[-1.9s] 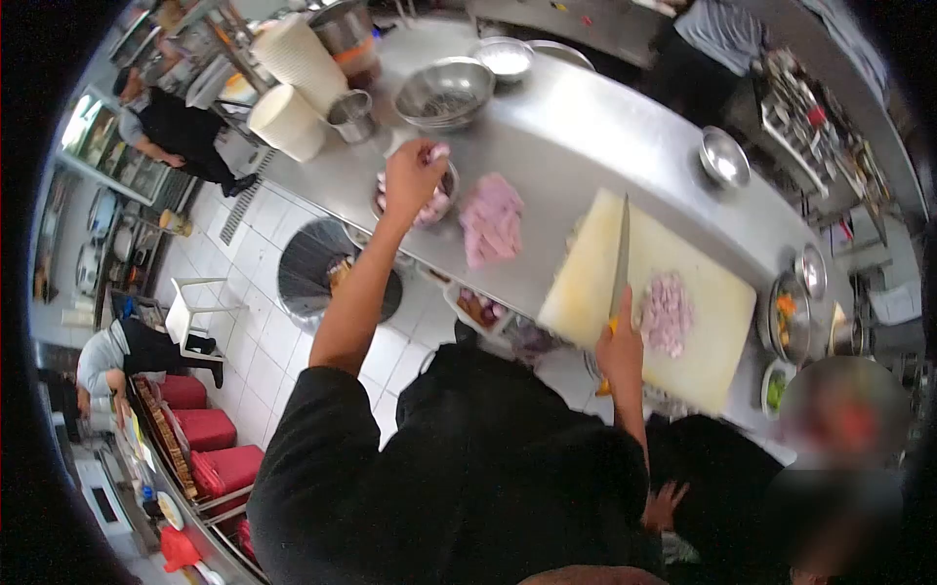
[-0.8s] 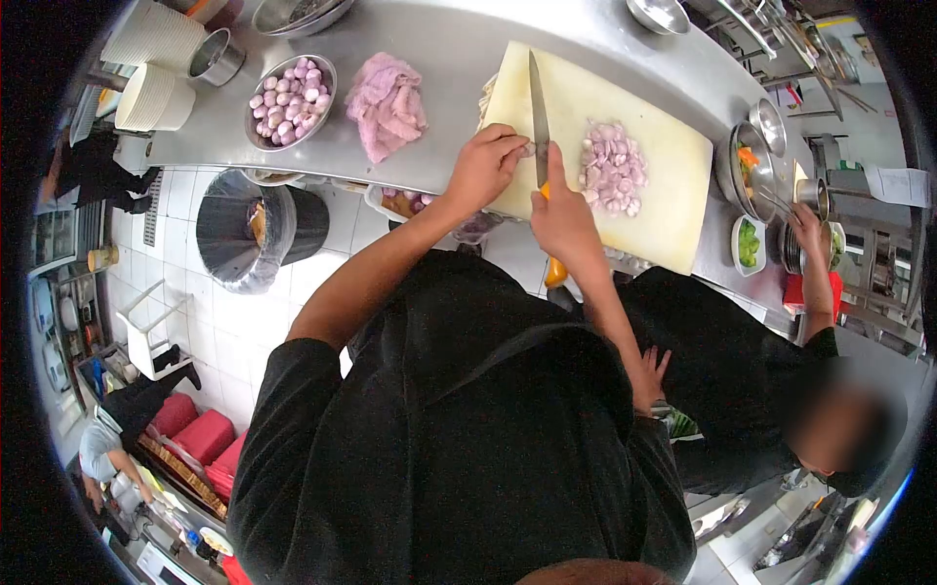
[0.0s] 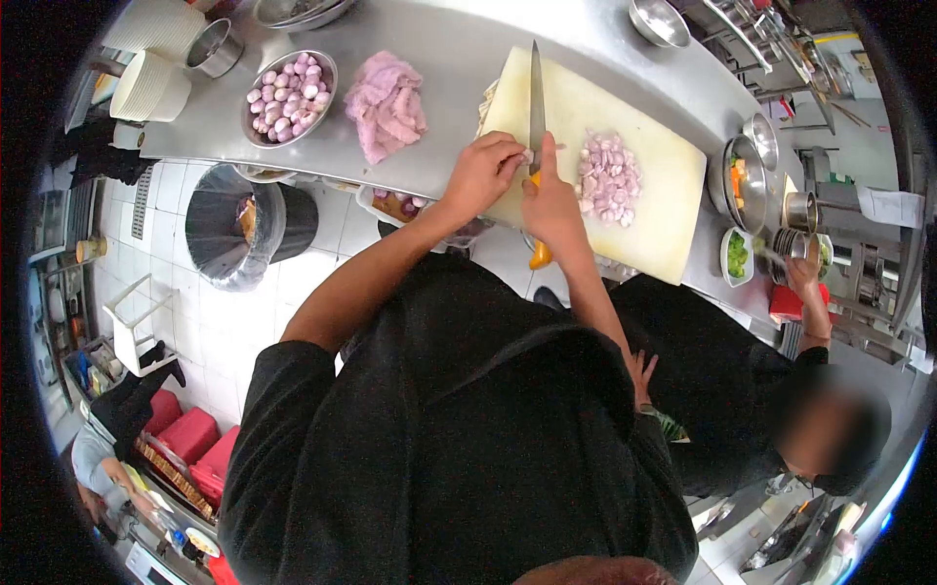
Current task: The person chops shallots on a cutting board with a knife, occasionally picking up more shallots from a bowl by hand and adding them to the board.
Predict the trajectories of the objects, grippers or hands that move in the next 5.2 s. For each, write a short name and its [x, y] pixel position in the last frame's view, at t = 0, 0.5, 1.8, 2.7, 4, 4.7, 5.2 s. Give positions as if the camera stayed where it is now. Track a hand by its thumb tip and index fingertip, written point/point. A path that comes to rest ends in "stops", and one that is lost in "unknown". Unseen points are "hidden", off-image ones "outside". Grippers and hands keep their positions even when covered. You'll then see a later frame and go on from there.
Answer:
chef's knife with orange handle: [536, 146] [539, 147] [553, 168] [554, 167] [539, 159] [540, 164] [544, 175]
left hand: [519, 158]/[522, 148] [521, 163]/[524, 149] [527, 185]/[536, 174] [528, 161]/[532, 154] stops
right hand: [530, 185]/[554, 136] [529, 188]/[557, 141] [549, 205]/[570, 152] [550, 205]/[572, 154] [532, 197]/[555, 145] [538, 195]/[556, 144] [538, 213]/[562, 163]

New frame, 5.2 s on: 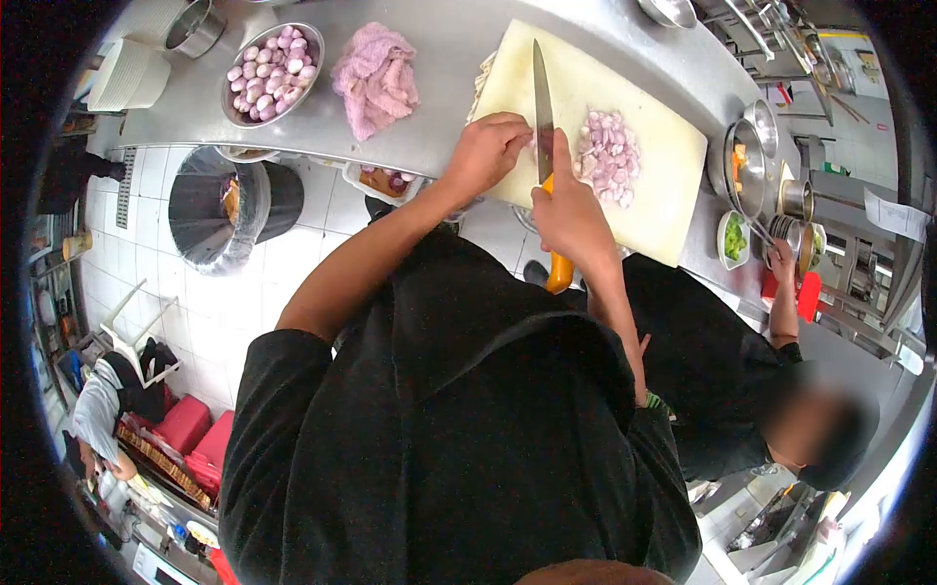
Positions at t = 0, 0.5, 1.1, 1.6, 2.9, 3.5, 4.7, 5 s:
chef's knife with orange handle: [546, 154] [538, 124] [549, 141] [556, 156] [556, 157] [547, 138] [575, 144] [534, 142]
peeled purple shallot: [531, 142] [535, 143] [538, 145] [539, 143] hidden hidden [555, 151] hidden
left hand: [527, 138]/[527, 132] [529, 142]/[534, 132] [538, 148]/[536, 141] [535, 140]/[532, 142] [537, 139]/[534, 142] [537, 139]/[534, 142] [532, 140]/[533, 134] [481, 140]/[484, 131]
right hand: [539, 194]/[565, 142] [529, 171]/[556, 114] [541, 185]/[570, 133] [551, 199]/[574, 147] [550, 200]/[573, 147] [536, 179]/[565, 132] [568, 180]/[591, 133] [526, 186]/[552, 134]

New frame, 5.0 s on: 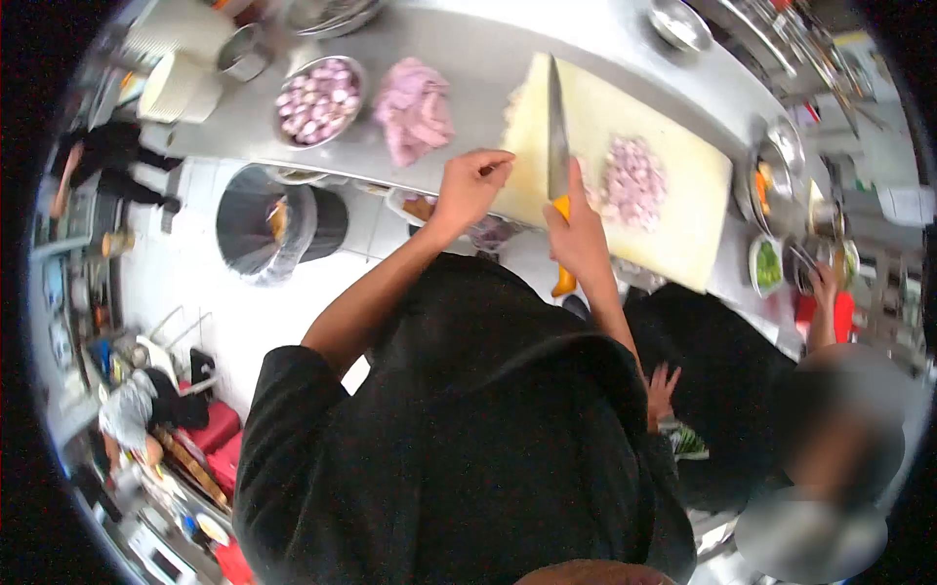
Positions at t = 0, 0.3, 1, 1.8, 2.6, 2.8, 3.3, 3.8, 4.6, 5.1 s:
chef's knife with orange handle: [558, 168] [597, 176] [567, 164] [575, 167] [571, 168] [575, 165] [566, 154] [588, 165] [576, 162] [568, 159]
left hand: [509, 167]/[512, 159] [409, 140]/[406, 127] [345, 79]/[330, 82] [553, 168]/[556, 155] [554, 166]/[555, 159] [553, 166]/[556, 160] [554, 167]/[554, 160] [561, 181]/[573, 164] [556, 168]/[558, 160] [555, 169]/[557, 162]
right hand: [551, 209]/[575, 160] [589, 213]/[613, 168] [562, 203]/[583, 152] [568, 208]/[591, 160] [562, 208]/[588, 161] [571, 206]/[595, 154] [560, 199]/[586, 147] [580, 203]/[603, 163] [570, 200]/[596, 152] [560, 200]/[587, 154]

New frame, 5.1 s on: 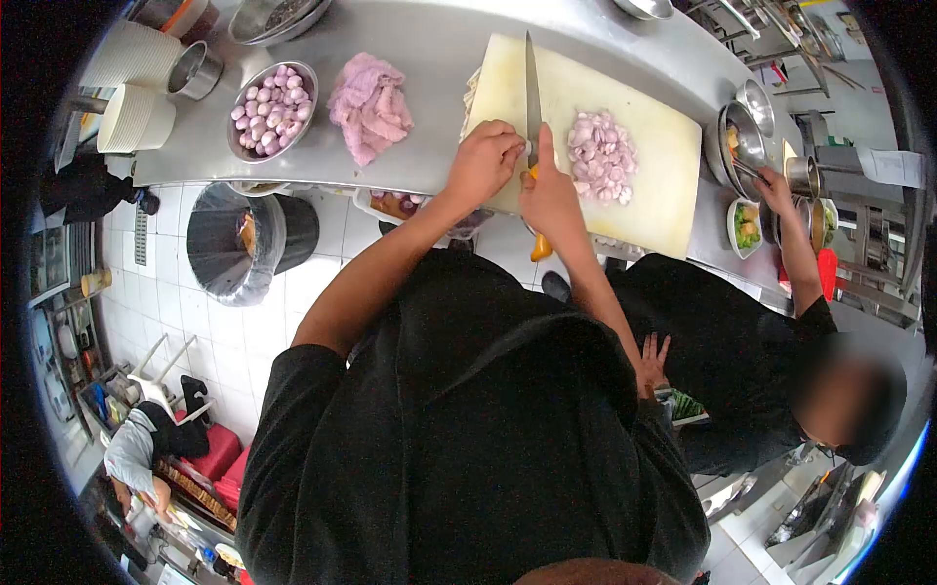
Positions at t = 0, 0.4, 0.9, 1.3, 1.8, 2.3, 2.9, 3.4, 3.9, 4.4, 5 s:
chef's knife with orange handle: [533, 139] [539, 145] [529, 138] [533, 134] [539, 146] [536, 151] [535, 146] [536, 145] [530, 142] [544, 136] [572, 148]
peeled purple shallot: [526, 148] [525, 145] [522, 149] [534, 153] [548, 158] [562, 163] [562, 163] [562, 163] [562, 163] hidden hidden
left hand: [520, 151]/[521, 143] [517, 150]/[521, 145] [519, 151]/[519, 144] [523, 152]/[528, 140] [525, 146]/[524, 144] [524, 141]/[521, 149] [522, 141]/[521, 148] [522, 141]/[522, 149] [520, 140]/[522, 147] [509, 144]/[514, 133] [272, 123]/[269, 101]
right hand: [528, 182]/[552, 133] [533, 185]/[557, 132] [525, 182]/[548, 125] [528, 184]/[550, 127] [532, 189]/[556, 140] [530, 197]/[554, 143] [530, 190]/[556, 134] [531, 188]/[556, 134] [524, 189]/[549, 134] [538, 177]/[565, 127] [568, 184]/[588, 136]

